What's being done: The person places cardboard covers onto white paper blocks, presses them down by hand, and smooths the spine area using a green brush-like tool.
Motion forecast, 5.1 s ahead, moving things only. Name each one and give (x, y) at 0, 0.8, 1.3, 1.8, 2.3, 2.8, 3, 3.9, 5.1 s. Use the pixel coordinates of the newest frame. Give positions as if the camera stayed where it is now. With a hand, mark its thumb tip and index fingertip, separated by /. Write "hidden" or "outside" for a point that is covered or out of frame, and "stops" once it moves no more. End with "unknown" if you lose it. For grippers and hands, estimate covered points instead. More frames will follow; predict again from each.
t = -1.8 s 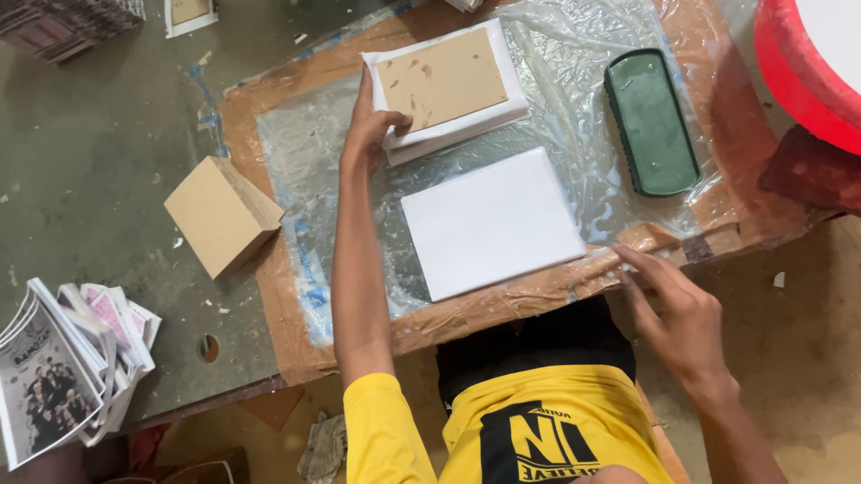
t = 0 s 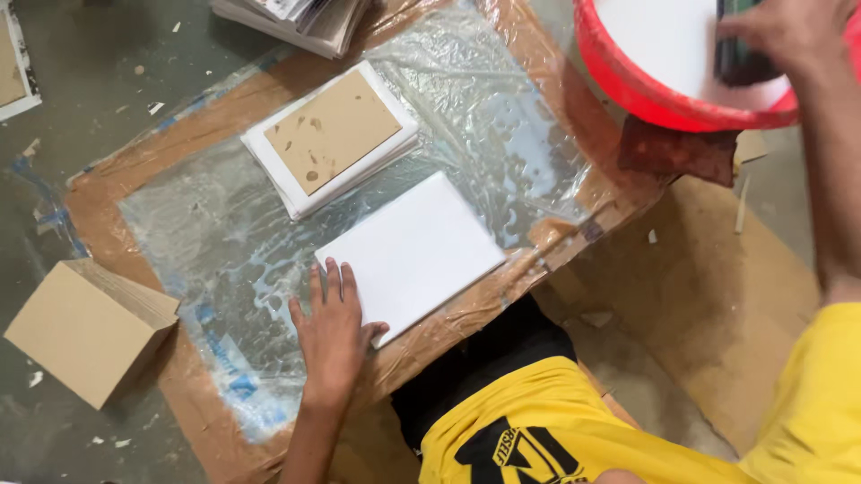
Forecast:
green brush: hidden (475, 124) (486, 127) (493, 128) (505, 121) (549, 100) (562, 99) (467, 201) (498, 137)
tan cardboard piece: (78, 332) (78, 332) (78, 332) (78, 332) (78, 332) (78, 332) (78, 332) (78, 332) (53, 344)
left hand: (386, 329)/(342, 265) (378, 325)/(335, 260) (380, 329)/(337, 265) (378, 328)/(330, 267) (389, 326)/(343, 262) (394, 322)/(349, 261) (393, 325)/(347, 263) (501, 280)/(480, 258) (84, 361)/(72, 361)

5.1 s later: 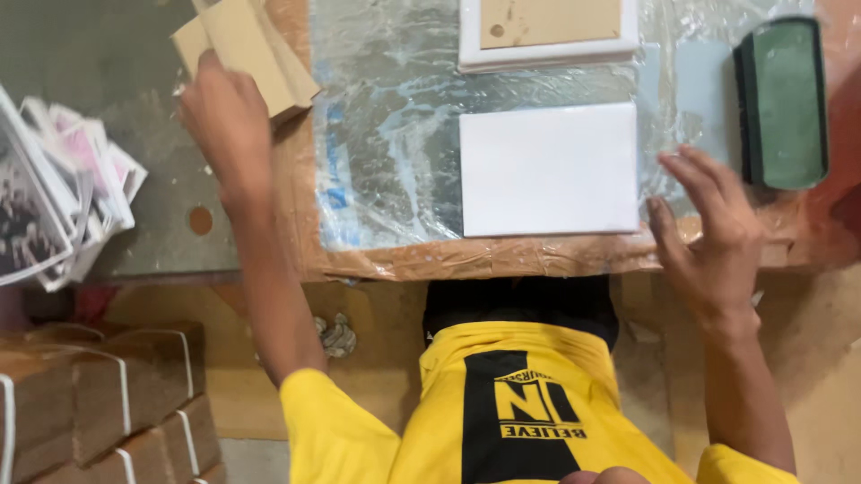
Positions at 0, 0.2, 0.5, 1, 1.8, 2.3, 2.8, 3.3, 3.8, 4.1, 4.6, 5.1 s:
tan cardboard piece: (235, 40) (510, 95) (554, 150) (556, 142) (556, 165) (549, 157) (549, 153) (554, 159) (548, 157) (552, 165) (543, 157) (545, 149)
white paper sheet: (549, 169) (549, 169) (549, 169) (549, 169) (549, 169) (549, 169) (550, 152) (555, 157) (549, 157) (552, 165) (543, 157) (545, 149)
left hand: (246, 75)/(236, 69) (424, 156)/(447, 125) (489, 210)/(525, 174) (498, 207)/(529, 169) (496, 151)/(463, 107) (488, 141)/(459, 104) (466, 128)/(458, 121) (479, 151)/(472, 127) (501, 170)/(478, 107) (511, 172)/(466, 98) (501, 177)/(472, 108) (502, 175)/(465, 99)
right hand: (649, 191)/(668, 151) (646, 185)/(649, 144) (622, 191)/(631, 154) (621, 183)/(622, 145) (570, 204)/(581, 159) (564, 194)/(573, 151) (561, 188)/(571, 151) (572, 187)/(538, 145) (563, 188)/(542, 146) (559, 184)/(545, 141) (553, 193)/(539, 150) (567, 186)/(541, 137)

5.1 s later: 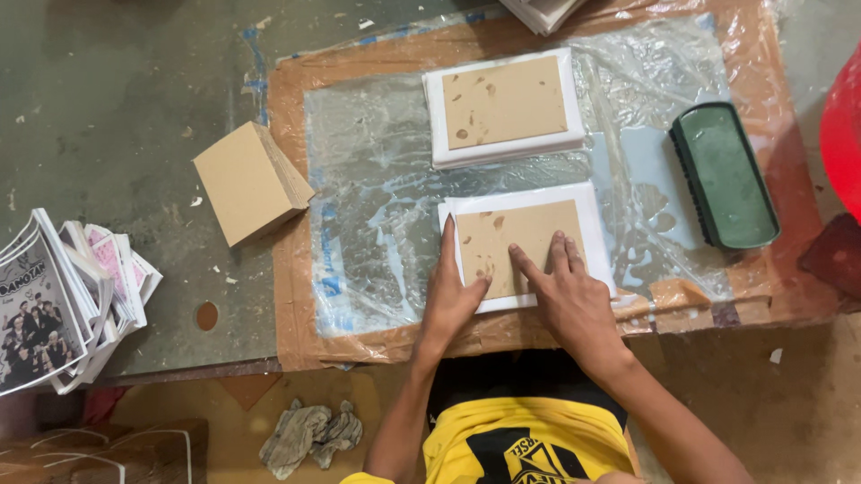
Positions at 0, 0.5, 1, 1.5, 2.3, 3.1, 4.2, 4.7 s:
green brush: (725, 175) (725, 175) (725, 175) (725, 175) (727, 187) (671, 234) (720, 192) (720, 192)
tan cardboard piece: (521, 250) (516, 265) (517, 119) stops
tan cardboard piece: (243, 183) (243, 183) (243, 183) (243, 183) (243, 183) (243, 183) (247, 195) (339, 154)
white paper sheet: (521, 250) (515, 265) (516, 119) (515, 126) stops
left hand: (487, 275)/(447, 216) (478, 283)/(445, 207) (469, 130)/(434, 51) (474, 145)/(418, 83) (491, 319)/(482, 240) (631, 337)/(628, 315) (300, 205)/(259, 207) (321, 225)/(315, 202)
right hand: (545, 281)/(514, 242) (671, 347)/(660, 304) (704, 355)/(700, 319) (710, 363)/(708, 327) (698, 234)/(742, 196) (633, 271)/(689, 205) (618, 294)/(631, 251) (615, 302)/(620, 261)

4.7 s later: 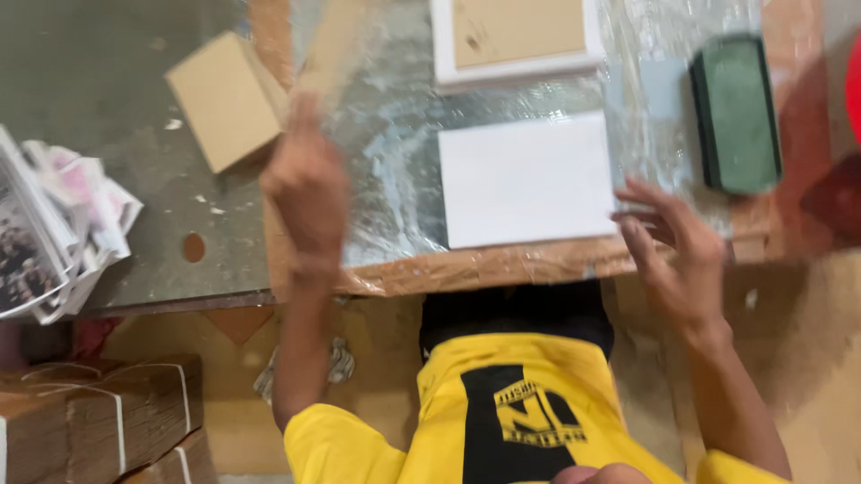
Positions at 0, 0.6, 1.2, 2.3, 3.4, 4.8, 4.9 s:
tan cardboard piece: (330, 54) (541, 168) (538, 174) (528, 176) (521, 188) (543, 7) (549, 6)
white paper sheet: (527, 180) (527, 180) (527, 180) (527, 180) (530, 184) (542, 7) (548, 6)
left hand: (310, 141)/(302, 115) (480, 240)/(510, 200) (486, 172)/(461, 135) (487, 173)/(445, 138) (457, 169)/(447, 168) (487, 38)/outside (485, 44)/outside
right hand: (625, 220)/(634, 177) (603, 215)/(597, 175) (579, 192)/(579, 165) (547, 207)/(546, 175) (545, 214)/(519, 182) (739, 290)/(748, 253) (738, 288)/(749, 249)

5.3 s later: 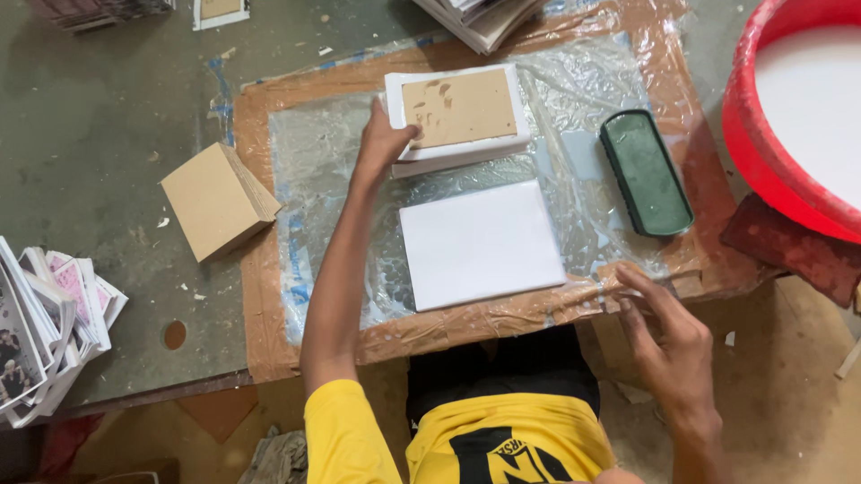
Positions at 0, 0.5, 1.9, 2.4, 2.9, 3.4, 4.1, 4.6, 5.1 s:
green brush: (646, 172) (646, 172) (478, 242) (564, 216) (353, 251) (594, 195) (612, 206) stops
tan cardboard piece: (459, 109) (428, 154) stops
tan cardboard piece: (211, 202) (211, 202) (211, 202) (211, 202) (211, 202) (162, 230) (358, 229) (455, 260) (451, 257)
white paper sheet: (459, 109) (426, 160) stops
left hand: (416, 132)/(385, 96) (428, 287)/(415, 203) (410, 318)/(397, 243) (563, 316)/(576, 274) (572, 338)/(576, 293) (218, 249)/(139, 249) (319, 298)/(324, 270) (432, 330)/(446, 291) (421, 331)/(439, 291)
right hand: (625, 303)/(626, 266) (632, 219)/(672, 171) (463, 298)/(472, 235) (544, 262)/(571, 202) (352, 302)/(362, 235) (580, 234)/(597, 202) (542, 303)/(531, 269) (524, 289)/(517, 255) (513, 289)/(503, 256)

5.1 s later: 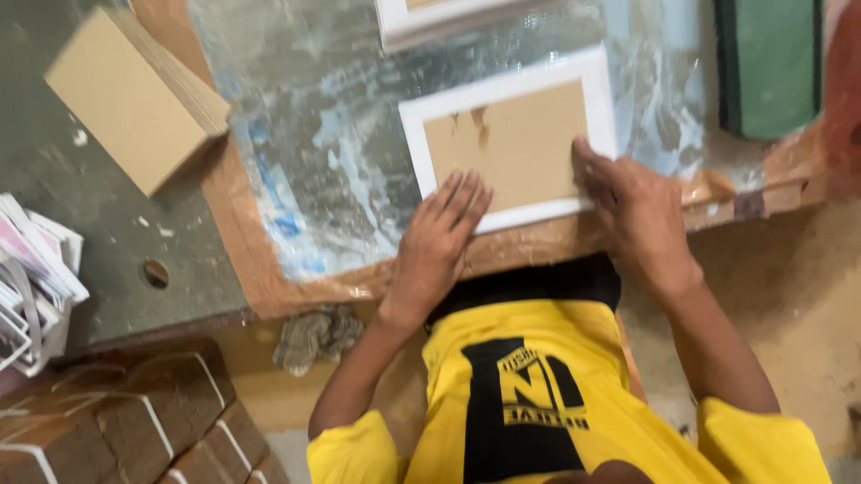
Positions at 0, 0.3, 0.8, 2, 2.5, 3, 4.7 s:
tan cardboard piece: (509, 151) (513, 181) (499, 205) (499, 194) (494, 157) outside outside
white paper sheet: (509, 151) (509, 151) (509, 151) (500, 187) (492, 157) outside outside
left hand: (462, 236)/(487, 191) (455, 198)/(428, 154) (430, 185)/(403, 154) (462, 216)/(427, 145) (449, 205)/(412, 145) outside (155, 75)/(130, 77)
right hand: (582, 187)/(575, 143) (567, 192)/(566, 168) (532, 214)/(529, 179) (550, 251)/(544, 208) (647, 277)/(657, 242) (676, 294)/(693, 258) unknown

